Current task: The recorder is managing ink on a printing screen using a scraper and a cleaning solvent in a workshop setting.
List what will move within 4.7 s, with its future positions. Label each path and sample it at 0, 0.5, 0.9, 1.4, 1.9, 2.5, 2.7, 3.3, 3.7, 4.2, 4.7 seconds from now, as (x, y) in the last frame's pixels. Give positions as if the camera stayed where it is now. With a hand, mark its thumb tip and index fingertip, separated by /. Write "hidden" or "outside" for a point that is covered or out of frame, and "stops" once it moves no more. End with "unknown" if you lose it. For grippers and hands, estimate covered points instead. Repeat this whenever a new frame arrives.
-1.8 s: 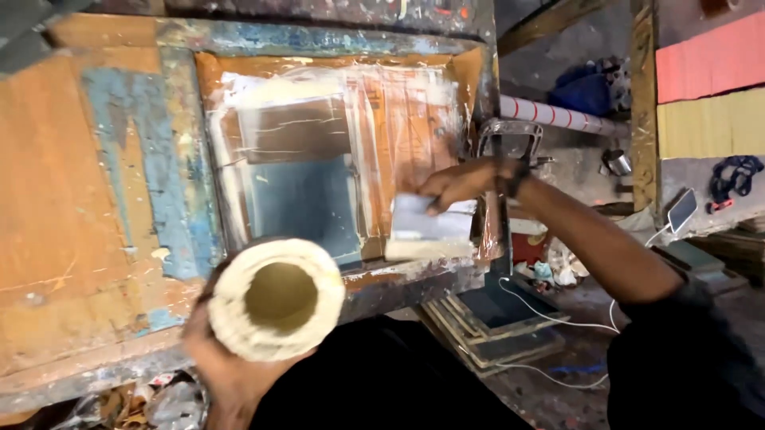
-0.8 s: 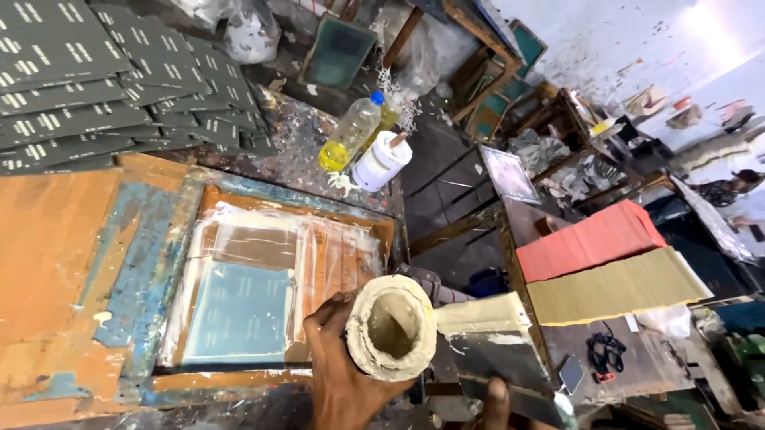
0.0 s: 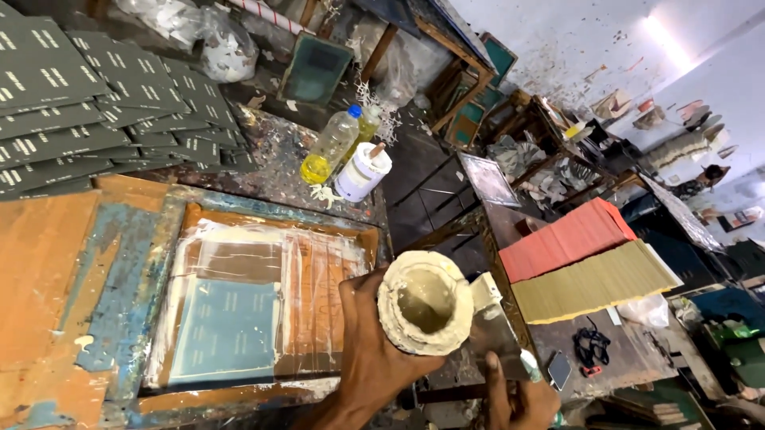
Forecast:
cream ink can: (426, 303) (423, 288) (401, 317) (410, 319) (431, 296) (390, 324) (386, 330) (373, 322) (368, 310) (367, 300) (365, 308)
metal squeegee scraper: (496, 334) (526, 327) (537, 325) (536, 332) (498, 328) (484, 312) (462, 314) (446, 328) (439, 335) (441, 342) (388, 348)
left hand: (445, 344)/(398, 275) (454, 339)/(375, 251) (422, 356)/(359, 284) (436, 357)/(369, 290) (455, 347)/(392, 265) (404, 372)/(356, 285) (399, 371)/(352, 293) (395, 373)/(342, 291) (388, 350)/(337, 282) (387, 344)/(333, 277) (375, 336)/(335, 278)
right hand: (492, 356)/(501, 349) (522, 353)/(533, 336) (543, 350)/(549, 338) (535, 359)/(545, 341) (495, 365)/(503, 355) (526, 341)/(519, 317) (498, 339)/(487, 310) (478, 355)/(462, 318) (468, 352)/(458, 314) (463, 354)/(459, 321) (417, 393)/(402, 345)

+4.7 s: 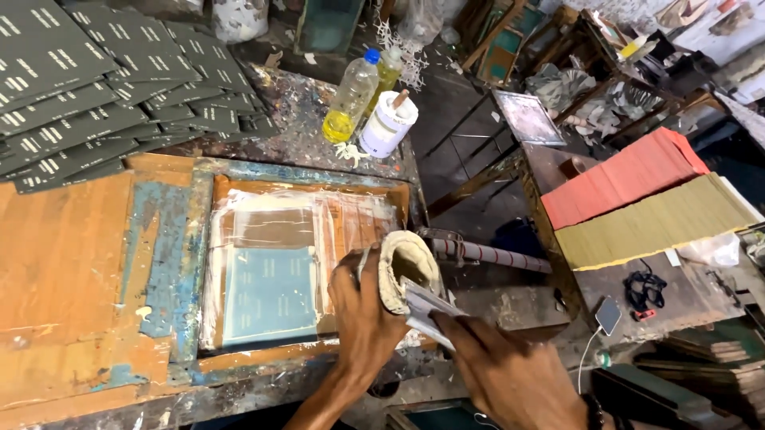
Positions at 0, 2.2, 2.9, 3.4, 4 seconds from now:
cream ink can: (408, 275) (301, 67) (286, 89) stops
metal squeegee scraper: (433, 313) hidden (419, 231) (393, 230) (383, 245)
left hand: (420, 301)/(374, 247) (318, 85)/(283, 59) (244, 190)/(230, 162) outside outside

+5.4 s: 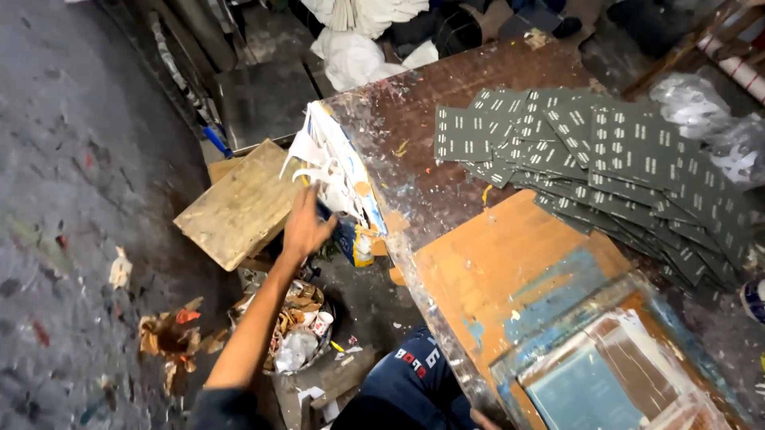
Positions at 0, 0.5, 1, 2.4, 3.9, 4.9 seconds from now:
bundle of white fabric scraps: (323, 161) (316, 182) (307, 177) (473, 218) (441, 174) (441, 174)
left hand: (336, 216)/(314, 181) (343, 228)/(329, 192) (331, 196)/(311, 177) (447, 244)/(471, 211) outside outside

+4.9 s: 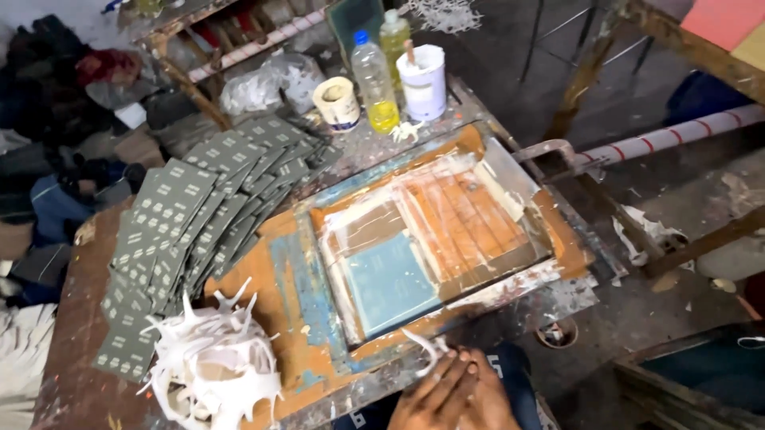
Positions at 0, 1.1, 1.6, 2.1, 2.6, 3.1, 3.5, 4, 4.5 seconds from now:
blue-capped plastic bottle of yellow solvent: (374, 82) (374, 82) (386, 65) (382, 98) (375, 249) (392, 249) (390, 243) (390, 227) (399, 213)
small white rag: (433, 352) hidden hidden hidden (494, 284) (478, 282) (472, 276) (466, 274) (468, 268)
left hand: (455, 397)/(470, 368) (485, 298)/(497, 283) (400, 85)/(355, 67) (390, 127)/(358, 92) (370, 266)/(381, 228) (380, 260)/(406, 232) (379, 256)/(412, 228) (388, 243)/(424, 218) (405, 230)/(433, 208)

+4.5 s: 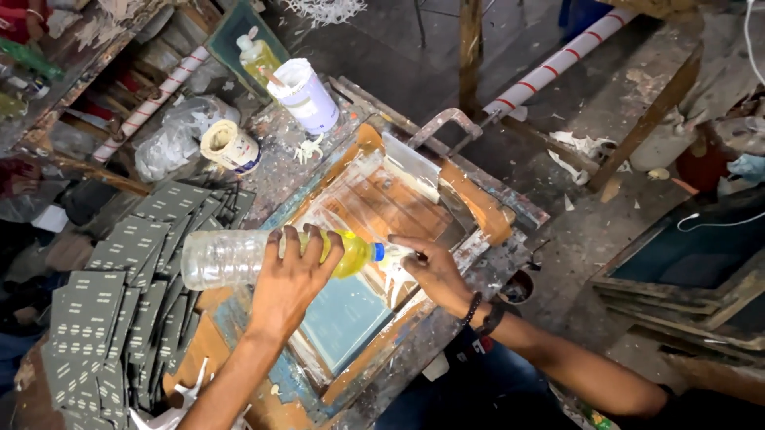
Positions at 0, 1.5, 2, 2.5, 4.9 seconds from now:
blue-capped plastic bottle of yellow solvent: (281, 257) (283, 237) (282, 236) (285, 233) hidden
small white rag: (396, 266) (397, 268) (395, 265) (397, 266) (404, 240)
left hand: (308, 263)/(326, 231) (334, 248)/(349, 224) stops
right hand: (403, 261)/(393, 240) (403, 263)/(390, 243) (404, 263)/(391, 242) (403, 263)/(391, 240) (420, 245)/(406, 223)

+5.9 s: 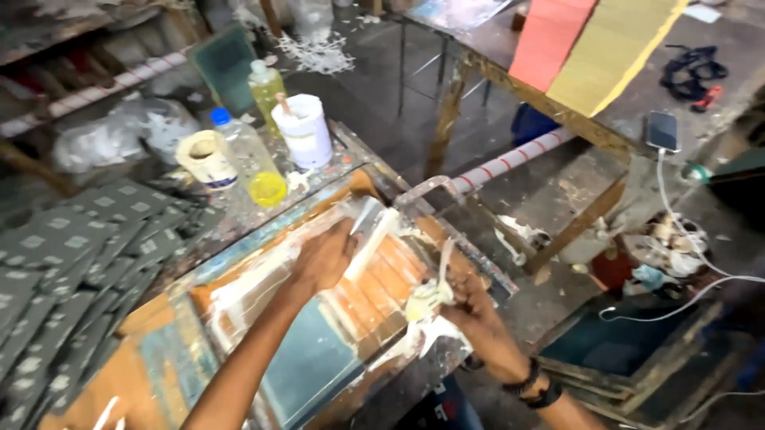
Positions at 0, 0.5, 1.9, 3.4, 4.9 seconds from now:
metal squeegee scraper: (371, 236) (347, 283) (355, 262) (328, 248) (332, 249)
small white rag: (428, 308) (383, 273) (374, 232) (351, 249) (355, 247)
left hand: (357, 240)/(354, 230) (326, 273)/(332, 272) (342, 258)/(338, 261) (325, 238)/(322, 246) (327, 240)/(325, 248)
right hand: (440, 309)/(437, 269) (390, 285)/(386, 257) (373, 237)/(367, 220) (350, 262)/(345, 248) (350, 267)/(348, 252)

